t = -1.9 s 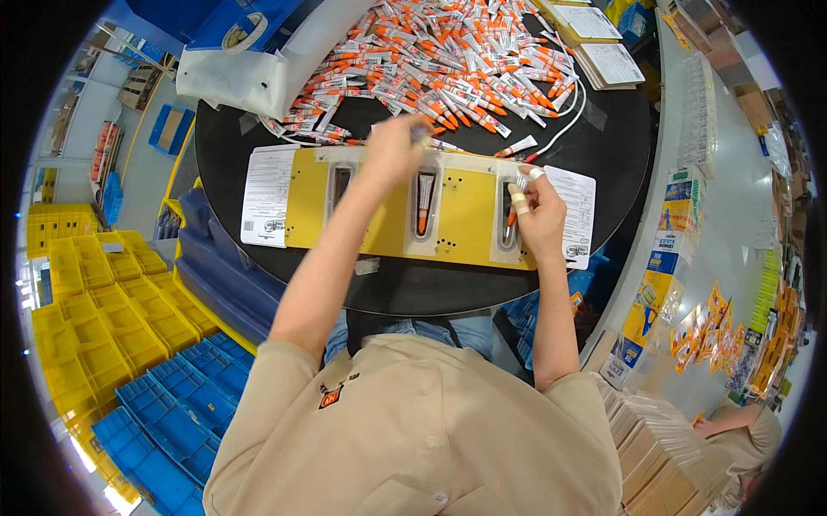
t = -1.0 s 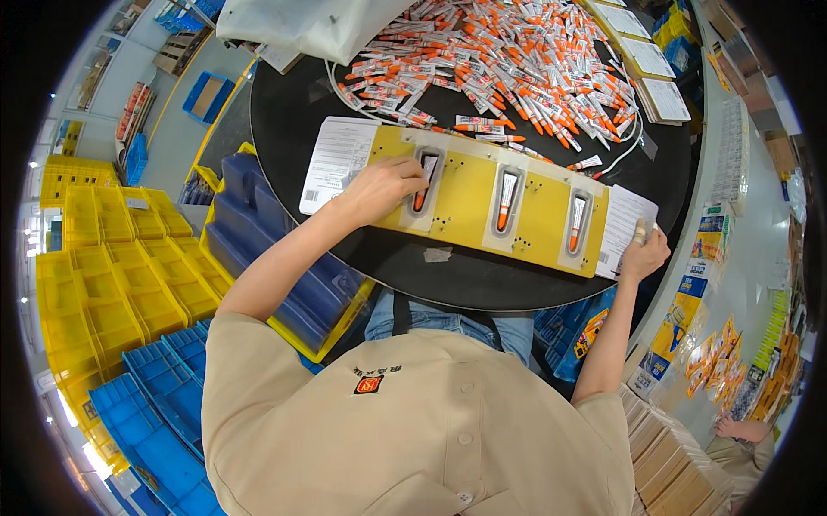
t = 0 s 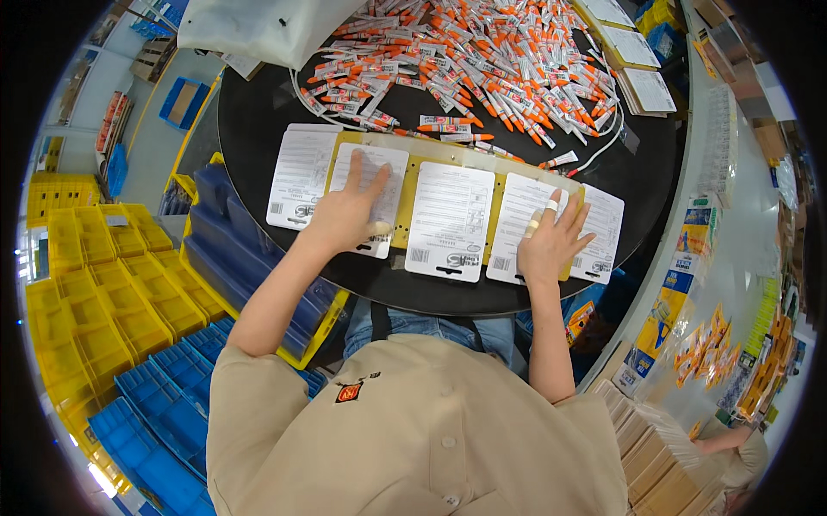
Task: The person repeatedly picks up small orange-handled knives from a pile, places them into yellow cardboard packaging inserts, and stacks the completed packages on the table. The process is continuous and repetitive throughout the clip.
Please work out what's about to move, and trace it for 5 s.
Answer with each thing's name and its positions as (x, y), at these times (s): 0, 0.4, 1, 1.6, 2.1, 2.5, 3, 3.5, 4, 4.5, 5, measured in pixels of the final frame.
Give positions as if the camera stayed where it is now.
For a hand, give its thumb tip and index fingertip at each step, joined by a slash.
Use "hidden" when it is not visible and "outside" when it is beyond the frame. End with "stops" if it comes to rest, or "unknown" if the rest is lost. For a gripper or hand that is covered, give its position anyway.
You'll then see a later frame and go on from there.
round black turntable: (450, 135) (452, 132) (480, 134) (468, 118) stops
yellow three-slot jig: (452, 209) (452, 204) (342, 105) hidden hidden hidden hidden hidden hidden hidden hidden
yellow three-slot jig: (611, 23) (602, 13) (645, 115) (530, 191) (512, 192) stops
yellow three-slot jig: hidden hidden hidden (607, 5) (618, 21) stops
printed backing card: (450, 221) (444, 214) (323, 96) hidden hidden hidden hidden hidden hidden hidden hidden
bunch of carded glue packs: hidden hidden hidden (601, 203) (589, 202) (435, 189) (741, 294) (707, 341) stops
stack of clear plastic blisters: hidden hidden hidden (356, 327) (382, 342) (368, 233) (513, 203) (482, 193) (439, 175) (440, 178) (432, 183)
left hand: (372, 221)/(381, 165) (442, 252)/(462, 200) (335, 267)/(320, 260) (354, 315)/(347, 299) (408, 329)/(409, 317) (393, 187)/(395, 155) (542, 169)/(542, 161) (491, 171)/(491, 155) (446, 167)/(438, 146) (451, 170)/(426, 144) (444, 101)/(433, 92)
right hand: (539, 221)/(556, 197) (645, 222)/(641, 238) (577, 289)/(562, 292) (599, 256)/(598, 268) (576, 244)/(586, 217) (462, 234)/(443, 219) (724, 268)/(719, 263) (542, 193)/(547, 195) (537, 189)/(543, 169) (553, 192)/(563, 174) (579, 184)/(589, 161)

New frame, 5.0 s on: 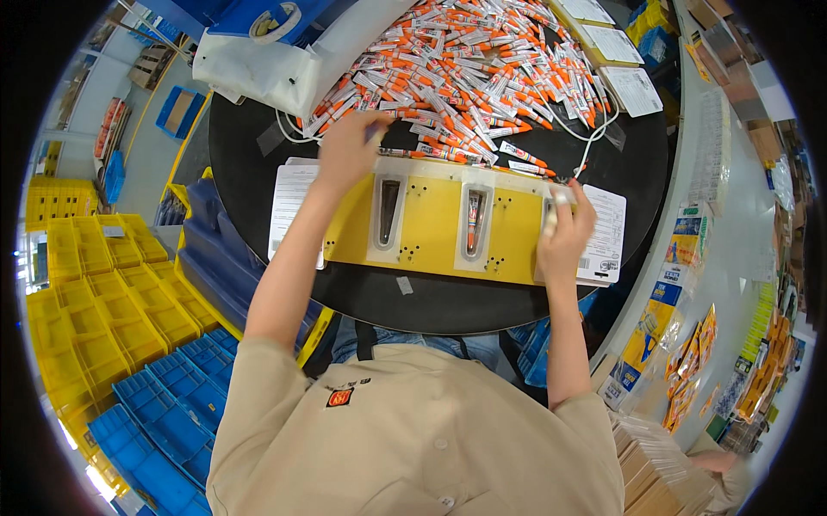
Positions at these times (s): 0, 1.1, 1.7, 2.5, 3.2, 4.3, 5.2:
yellow three-slot jig: (463, 219) (463, 219) (463, 219) (463, 219) (421, 219) hidden hidden
yellow three-slot jig: (594, 26) (594, 26) (594, 26) (594, 26) (601, 39) (472, 216) (463, 219)
orange-capped glue tube: (375, 126) (389, 209) hidden hidden hidden hidden hidden
orange-capped glue tube: hidden (474, 120) (544, 236) (544, 236) hidden hidden hidden
bunch of carded glue packs: hidden hidden hidden hidden hidden (550, 233) (676, 237)
printed backing card: (295, 214) (301, 217) (352, 221) (352, 224) (333, 205) hidden hidden
printed backing card: hidden hidden (596, 237) (435, 238) (410, 229) hidden hidden
printed backing card: hidden (598, 237) (596, 235) (469, 232) (490, 252) hidden hidden
stack of clear plastic blisters: hidden hidden hidden hidden hidden (299, 229) (243, 248)
left hand: (396, 128)/(388, 118) (315, 182)/(287, 170) (315, 203)/(303, 184) (358, 235)/(372, 182) (438, 258)/(447, 202) (307, 230)/(299, 225) (244, 242)/(239, 227)
right hand: (542, 207)/(554, 182) (470, 125)/(473, 119) (581, 235)/(597, 216) (505, 228)/(528, 206) (631, 248)/(623, 260) (545, 302)/(545, 304) (668, 276)/(670, 269)

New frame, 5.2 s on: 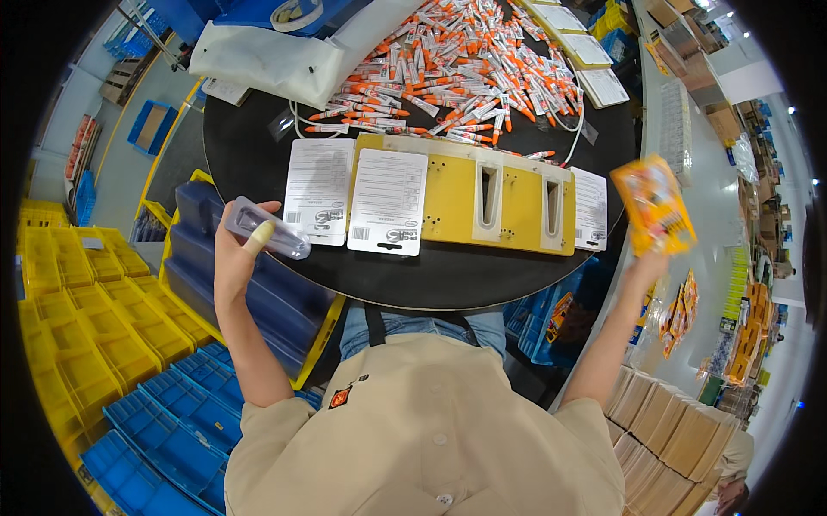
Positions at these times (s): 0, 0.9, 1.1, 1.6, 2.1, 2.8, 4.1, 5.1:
orange-capped glue tube: hidden hidden hidden (526, 102) (539, 174) (514, 182) (485, 197) (485, 197)
orange-capped glue tube: hidden hidden hidden hidden hidden hidden (424, 156) (396, 192)
bunch of carded glue packs: (653, 206) (683, 311) (683, 311) (683, 311) (683, 311) (683, 311) hidden hidden
carded glue pack: (388, 201) (567, 308) (570, 303) hidden hidden hidden hidden hidden
printed backing card: (318, 191) (318, 191) (318, 191) (318, 191) (318, 191) (318, 191) (318, 191) (303, 175)
stack of clear plastic blisters: (267, 228) (538, 214) (539, 206) (546, 202) (485, 203) (448, 182) (412, 190) (412, 190)
left hand: (270, 220)/(262, 207) (539, 215)/(534, 197) (548, 206)/(532, 192) (549, 210)/(520, 188) (490, 195)/(479, 179) (466, 178)/(449, 162) (429, 157)/(417, 147) (279, 156)/(265, 140)
right hand: (654, 234)/(653, 230) (573, 330)/(566, 318) (586, 307)/(580, 302) (524, 90)/(527, 92) (552, 178)/(544, 173) (517, 182)/(517, 165) (543, 200)/(552, 204) (571, 199)/(587, 188)

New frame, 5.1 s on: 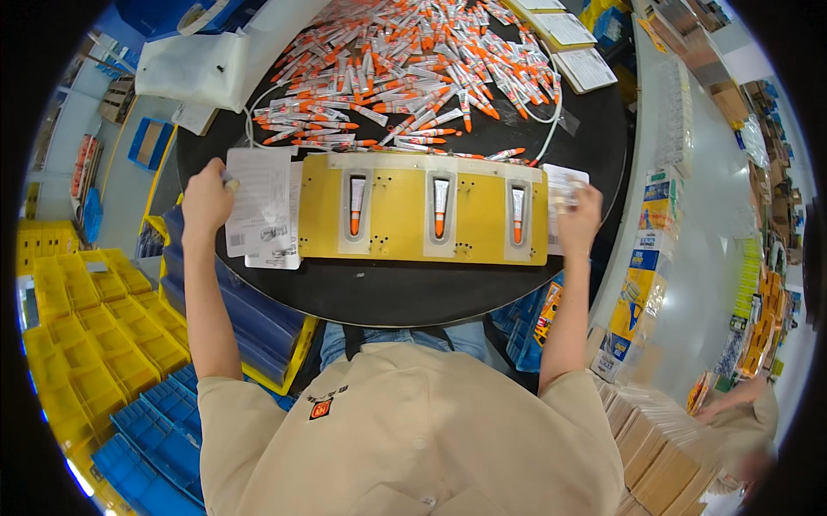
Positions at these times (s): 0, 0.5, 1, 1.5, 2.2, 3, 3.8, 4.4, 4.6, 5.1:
yellow three-slot jig: (548, 18) (548, 18) (548, 18) (551, 17) (562, 150) (425, 214) stops
yellow three-slot jig: (433, 209) (433, 209) (433, 209) (404, 214) (231, 130) hidden hidden hidden hidden hidden
orange-capped glue tube: hidden hidden hidden hidden hidden hidden hidden (543, 99) (547, 122) (514, 215)
bunch of carded glue packs: hidden hidden hidden hidden hidden hidden (629, 160) (690, 318) stops
printed backing card: (260, 201) (343, 215) (333, 217) (313, 208) hidden hidden hidden hidden hidden hidden
printed backing card: (566, 210) (578, 208) (414, 223) (393, 221) (214, 126) hidden hidden hidden hidden hidden
printed backing card: (566, 206) (593, 199) (490, 222) (475, 232) (475, 232) hidden hidden hidden hidden hidden
stack of clear plastic blisters: hidden hidden hidden hidden (409, 293) (237, 226) (510, 243) (502, 219) (488, 217) (434, 215)
left hand: (237, 185)/(224, 171) (347, 230)/(338, 174) (356, 227)/(349, 176) (391, 235)/(409, 194) (420, 292)/(420, 281) (230, 194)/(232, 190) (515, 248)/(519, 226) (514, 216)/(485, 197) (501, 211)/(475, 197) (457, 209)/(419, 191)
right hand: (550, 199)/(569, 185) (601, 206)/(611, 204) (511, 220)/(525, 194) (606, 209)/(602, 221) (560, 260)/(560, 253) (497, 273)/(518, 247) (630, 196)/(637, 189) (516, 118)/(523, 106) (539, 114)/(542, 104) (510, 154)/(505, 145)

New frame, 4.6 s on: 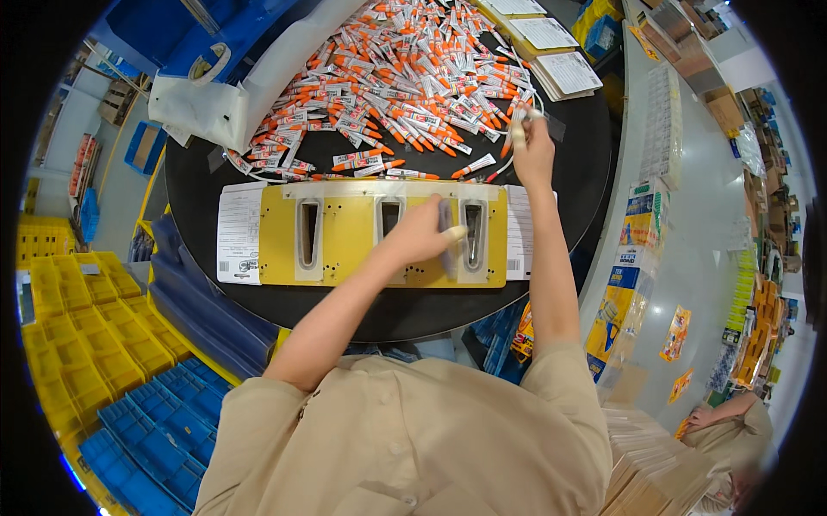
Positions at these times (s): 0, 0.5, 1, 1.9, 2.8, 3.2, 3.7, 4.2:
yellow three-slot jig: (385, 235) (385, 235) (385, 235) (385, 235) (385, 235) (385, 235) (383, 231) (220, 192)
yellow three-slot jig: (527, 18) (527, 18) (527, 18) (527, 18) (527, 18) (527, 18) (540, 28) (526, 95)
orange-capped glue tube: (512, 135) (474, 234) (474, 234) (474, 234) (474, 234) hidden hidden hidden
orange-capped glue tube: (474, 166) (476, 167) (396, 234) (403, 232) hidden hidden hidden hidden
orange-capped glue tube: hidden hidden hidden (309, 148) (317, 230) hidden hidden hidden
printed backing card: (240, 233) (240, 233) (240, 233) (240, 233) (255, 228) (300, 243) (284, 237) (284, 237)
printed backing card: hidden hidden hidden (548, 232) (382, 249) (383, 249) (360, 243) (214, 197)
printed backing card: hidden hidden (515, 237) (547, 227) (395, 244) (456, 245) (443, 249) (258, 240)
stack of clear plastic blisters: (447, 236) (393, 234) (318, 234) (316, 232) (316, 232) hidden hidden hidden
left hand: (463, 229)/(438, 215) (419, 227)/(383, 209) (342, 217)/(328, 202) (304, 158)/(309, 149) (226, 233)/(219, 226) (314, 268)/(320, 217) (364, 276)/(377, 220) (255, 250)/(277, 233)
right hand: (508, 127)/(512, 116) (479, 169)/(474, 160) (412, 251)/(399, 246) (556, 223)/(570, 214) (434, 221)/(450, 207) (471, 239)/(482, 211) (586, 220)/(587, 235) (415, 329)/(410, 336)

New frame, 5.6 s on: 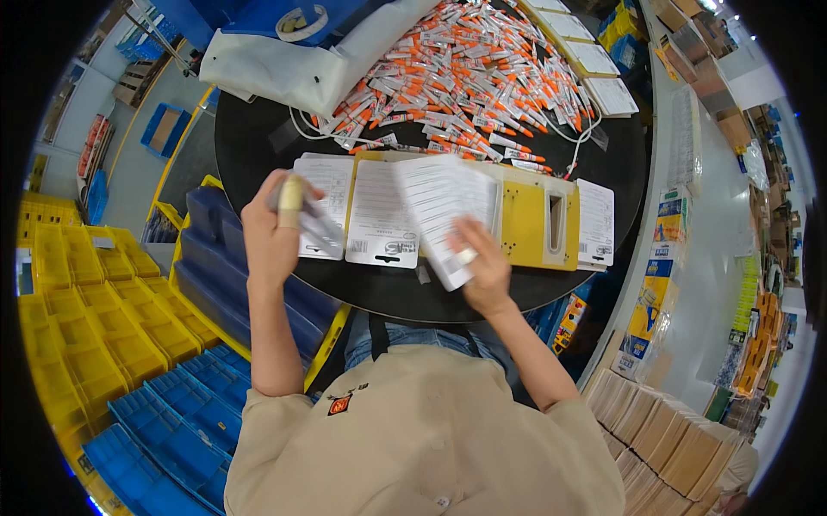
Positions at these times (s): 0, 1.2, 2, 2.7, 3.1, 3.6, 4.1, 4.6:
orange-capped glue tube: hidden (595, 117) (490, 211) (490, 211) (490, 211) (490, 211) (490, 211) hidden
orange-capped glue tube: hidden hidden (509, 143) (556, 222) (556, 222) (556, 222) (556, 222) hidden
orange-capped glue tube: hidden hidden hidden hidden (385, 89) (413, 202) (413, 201) hidden
printed backing card: (323, 204) (323, 204) (323, 204) (323, 204) (323, 204) (323, 204) (326, 184) (390, 212)
printed backing card: hidden hidden hidden hidden (597, 226) (600, 222) (605, 220) (466, 222)
printed backing card: hidden (598, 221) (598, 221) (601, 216) (598, 223) (602, 218) (627, 211) (543, 226)
stack of clear plastic blisters: (308, 219) (514, 220) (412, 203) (412, 202) (412, 202) (412, 202) (412, 202) hidden
left hand: (307, 184)/(316, 186) (530, 221)/(513, 209) (423, 189)/(408, 182) (397, 161)/(373, 153) (408, 115)/(392, 112) (412, 195)/(395, 185) (295, 175)/(283, 165) (402, 231)/(403, 180)
right hand: (449, 263)/(441, 243) (598, 120)/(589, 114) (505, 137)/(508, 126) (584, 196)/(591, 184) (606, 218)/(619, 212) (611, 218)/(619, 211) (639, 221)/(647, 217) (551, 226)/(559, 203)

